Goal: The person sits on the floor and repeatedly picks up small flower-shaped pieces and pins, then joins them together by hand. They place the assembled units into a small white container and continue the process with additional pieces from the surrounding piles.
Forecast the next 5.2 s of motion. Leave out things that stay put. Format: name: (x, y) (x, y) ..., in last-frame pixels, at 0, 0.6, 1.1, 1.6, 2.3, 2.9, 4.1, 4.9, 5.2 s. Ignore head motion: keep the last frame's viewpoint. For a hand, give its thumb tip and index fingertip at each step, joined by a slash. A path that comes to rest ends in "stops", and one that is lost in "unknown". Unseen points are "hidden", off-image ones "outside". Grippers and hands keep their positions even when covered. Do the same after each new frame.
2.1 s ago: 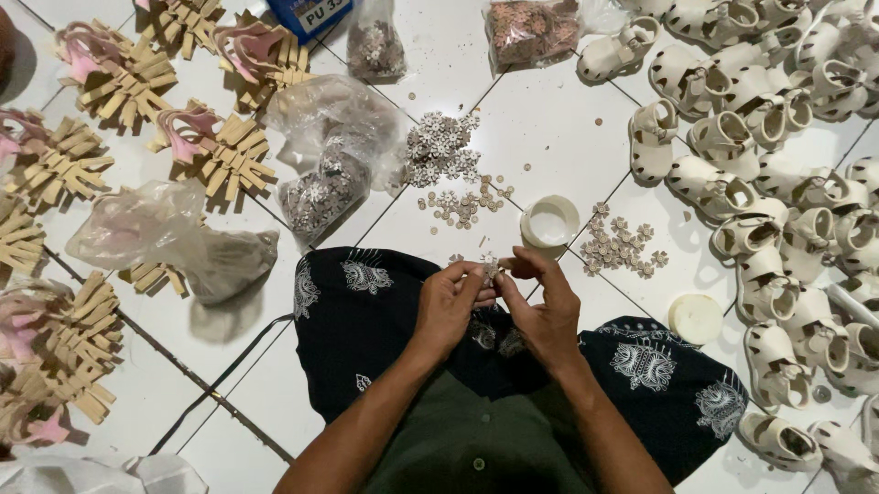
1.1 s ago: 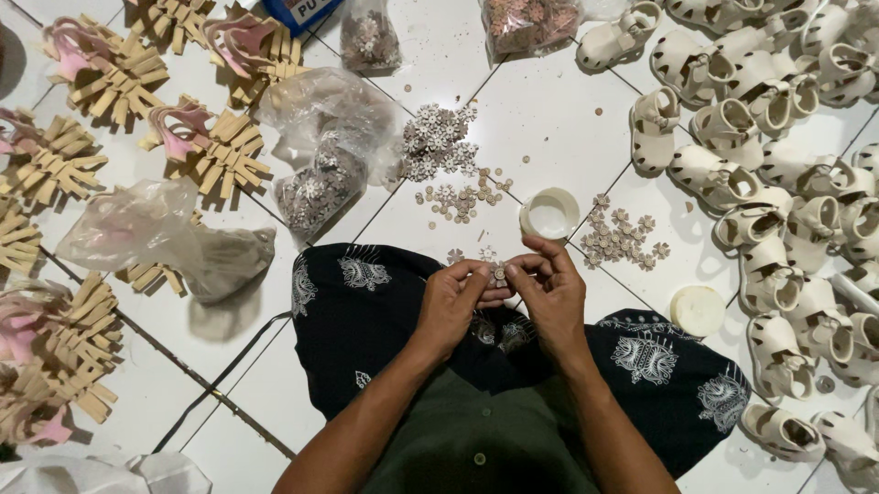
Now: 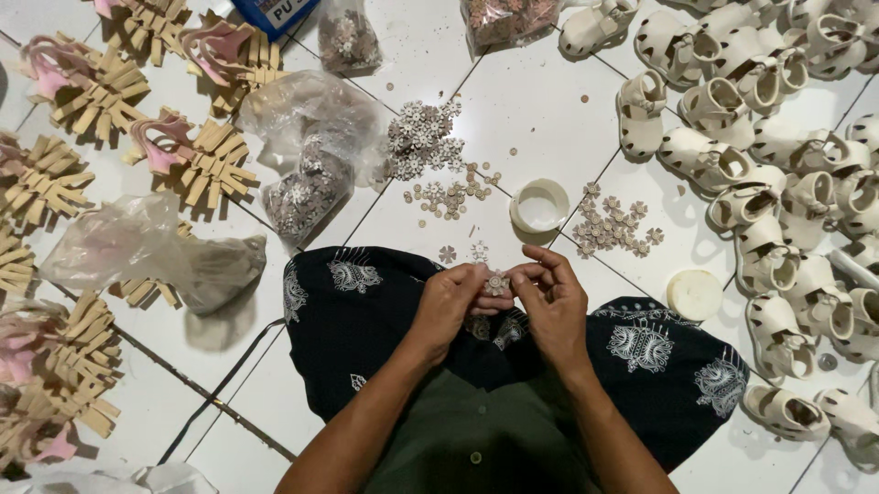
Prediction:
small pinkish flower piece: (446, 254) (446, 254) (446, 254) (446, 254) (446, 254) hidden (490, 260) (456, 272) (455, 272)
left hand: (480, 270)/(499, 281) (462, 263)/(495, 283) (494, 300)/(492, 303) (474, 293)/(473, 279) (412, 254)/(417, 278) (450, 261)/(444, 264) (469, 260)/(469, 251) (446, 272)/(452, 270) (446, 275)/(450, 270)
right hand: (517, 277)/(524, 248) (516, 275)/(522, 248) (505, 292)/(512, 262) (641, 234)/(660, 218) (662, 235)/(684, 218) (473, 273)/(485, 243) (501, 263)/(516, 229) (519, 243)/(537, 224) (532, 242)/(548, 223)

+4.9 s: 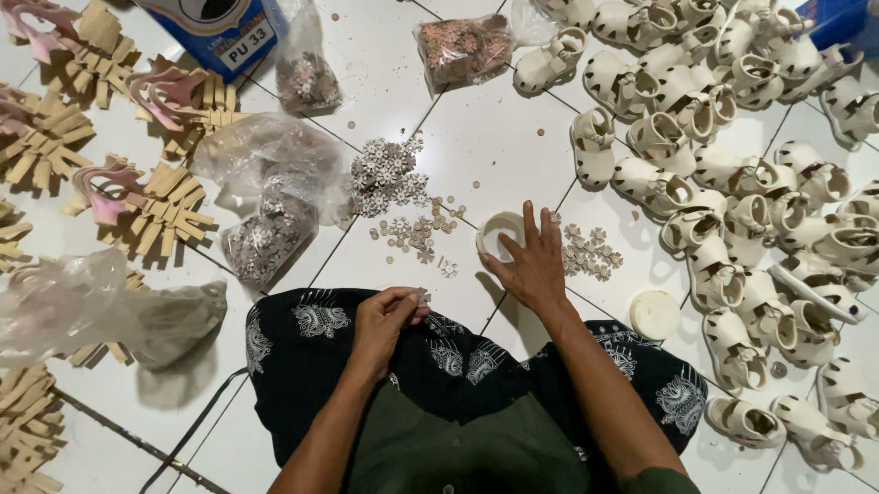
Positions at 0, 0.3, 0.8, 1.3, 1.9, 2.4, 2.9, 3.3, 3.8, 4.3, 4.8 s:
small pinkish flower piece: (423, 296) (423, 297) (438, 293) (437, 290) (454, 292) (453, 290) (453, 292) (455, 296) (422, 294) (405, 301) (426, 292)
left hand: (415, 295)/(421, 293) (415, 298)/(419, 292) (425, 287)/(437, 286) (423, 282)/(437, 284) (445, 281)/(457, 282) (449, 285)/(460, 284) (450, 288)/(461, 287) (445, 288)/(458, 288) (411, 289)/(424, 293) (396, 299)/(411, 305) (415, 287)/(429, 289)
right hand: (486, 261)/(502, 241) (498, 260)/(513, 241) (517, 263)/(522, 254) (525, 273)/(515, 270) (471, 312)/(464, 290) (471, 319)/(460, 290) (470, 320)/(461, 294) (490, 334)/(498, 310) (469, 278)/(478, 248) (458, 237)/(461, 216) (473, 281)/(484, 255)

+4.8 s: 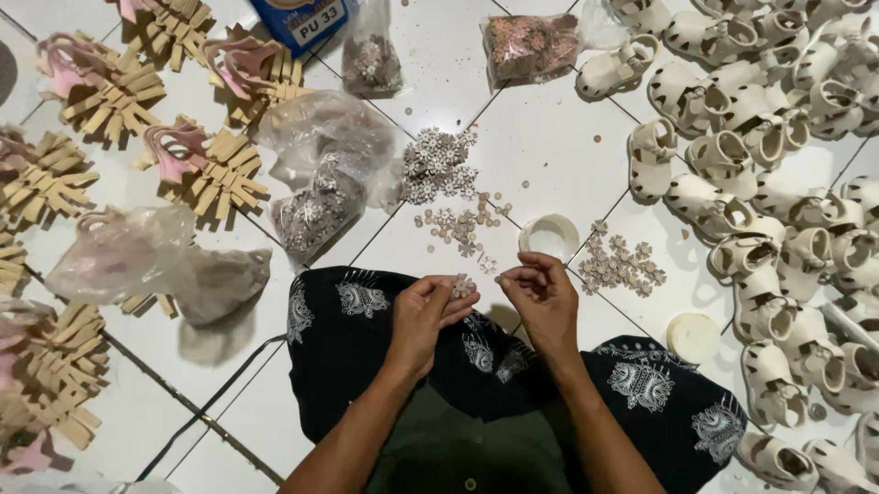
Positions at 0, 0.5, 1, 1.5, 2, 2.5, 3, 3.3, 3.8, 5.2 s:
small pinkish flower piece: (463, 285) (480, 280) (486, 284) (492, 291) (494, 293) (488, 296) (488, 295) (486, 297) (485, 301) (632, 251)
left hand: (447, 280)/(460, 284) (468, 274)/(481, 276) (472, 280)/(484, 285) (483, 288)/(489, 287) (479, 288)/(488, 289) (460, 275)/(488, 286) (479, 294)/(489, 296) (483, 297)/(488, 300) (465, 287)/(487, 300) (445, 301)/(457, 309)
right hand: (506, 281)/(519, 256) (497, 289)/(518, 263) (522, 280)/(537, 254) (507, 289)/(519, 260) (507, 289)/(519, 264) (492, 295)/(510, 262) (502, 295)/(516, 263) (499, 299)/(514, 268) (498, 299)/(512, 269) (648, 240)/(636, 238)

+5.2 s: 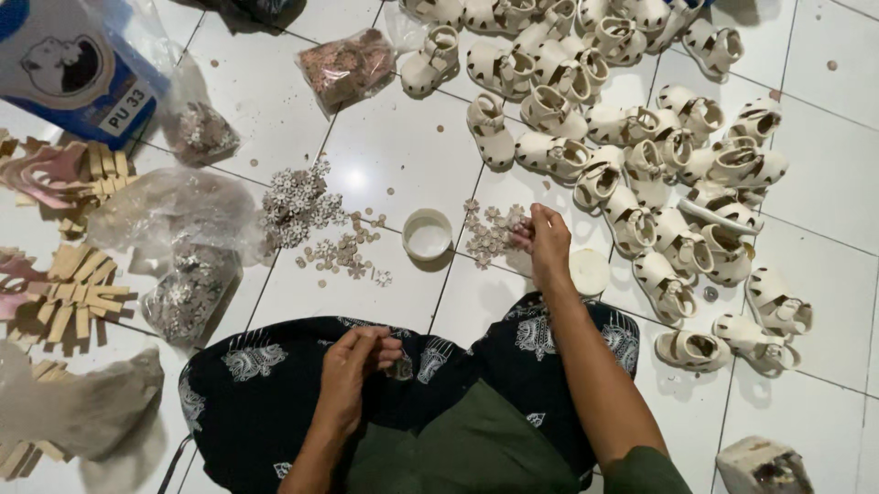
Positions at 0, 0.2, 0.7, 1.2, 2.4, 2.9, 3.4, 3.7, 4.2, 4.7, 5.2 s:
small pinkish flower piece: hidden hidden hidden hidden hidden hidden hidden hidden (387, 298) (388, 314) (381, 320)
left hand: (370, 331)/(387, 333) (362, 332)/(379, 334) (356, 339)/(364, 355) (347, 348)/(359, 356) (356, 353)/(365, 364) (340, 322)/(351, 346) (342, 319)/(354, 329) (360, 329)/(365, 326) (373, 322)/(366, 311) (378, 316)/(384, 311) (369, 323)/(378, 316)
right hand: (537, 205)/(530, 206) (537, 222)/(541, 224) (551, 225)/(574, 208) (537, 231)/(558, 200) (520, 236)/(523, 203) (518, 234)/(535, 207) (414, 285)/(414, 266) (400, 282)/(397, 253) (395, 290)/(397, 260) (439, 268)/(450, 243) (446, 269)/(455, 253)

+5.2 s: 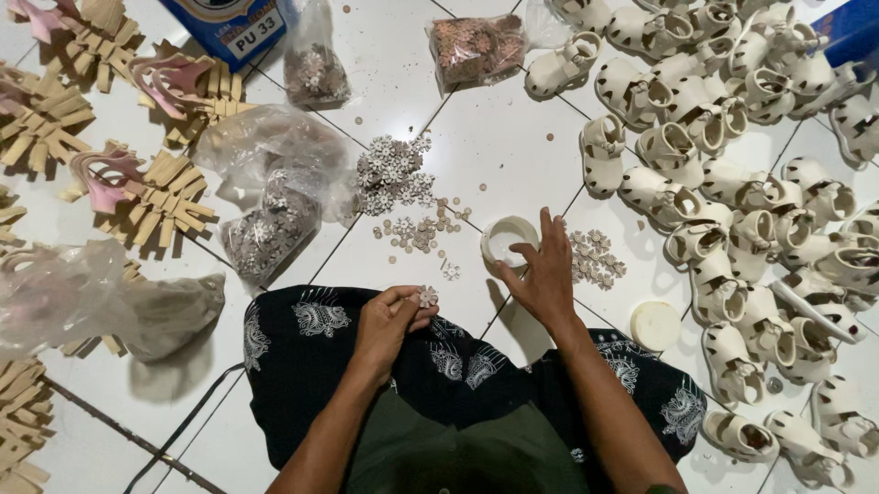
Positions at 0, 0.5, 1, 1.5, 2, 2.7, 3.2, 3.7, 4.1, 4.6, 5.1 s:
small pinkish flower piece: (427, 296) (450, 286) (459, 281) (463, 283) (463, 282) (448, 294) (408, 299) (409, 300) (435, 289) (446, 290) (456, 293)
left hand: (416, 296)/(424, 292) (436, 285)/(447, 279) (450, 282)/(459, 273) (451, 285)/(462, 275) (453, 288)/(461, 277) (433, 293)/(444, 285) (395, 301)/(405, 295) (396, 303)/(406, 295) (423, 290)/(431, 283) (439, 288)/(448, 281) (442, 292)/(453, 287)
right hand: (500, 265)/(512, 252) (529, 284)/(510, 279) (472, 306)/(463, 284) (472, 310)/(461, 282) (471, 312)/(464, 284) (500, 294)/(509, 269) (465, 272)/(469, 246) (452, 259)/(452, 241) (471, 289)/(484, 258) (459, 294)/(470, 263) (471, 285)/(480, 254)

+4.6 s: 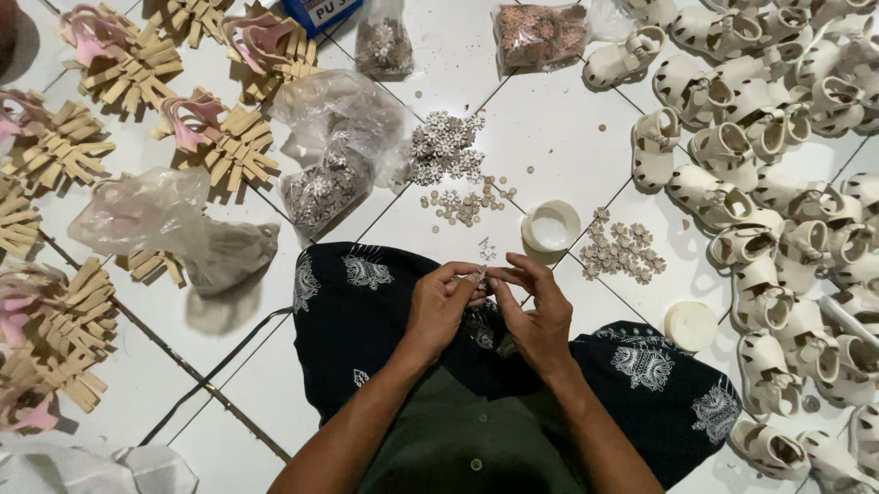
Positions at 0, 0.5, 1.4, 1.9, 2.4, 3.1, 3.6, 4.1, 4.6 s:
small pinkish flower piece: (482, 280) (490, 284) (492, 287) (477, 289) (516, 294) (614, 265) hidden hidden hidden
left hand: (474, 278)/(484, 272) (477, 282)/(488, 279) (481, 283)/(490, 291) (451, 269)/(477, 289) (466, 289)/(485, 302) (447, 297)/(451, 301) (440, 284)/(443, 291) (445, 291)/(448, 291) (454, 276)/(455, 278)
right hand: (495, 284)/(511, 255) (507, 277)/(519, 248) (502, 283)/(514, 256) (486, 290)/(504, 253) (532, 294)/(548, 270) (612, 260)/(632, 250) (495, 257)/(495, 229) (474, 235)/(470, 205) (484, 240)/(491, 218)

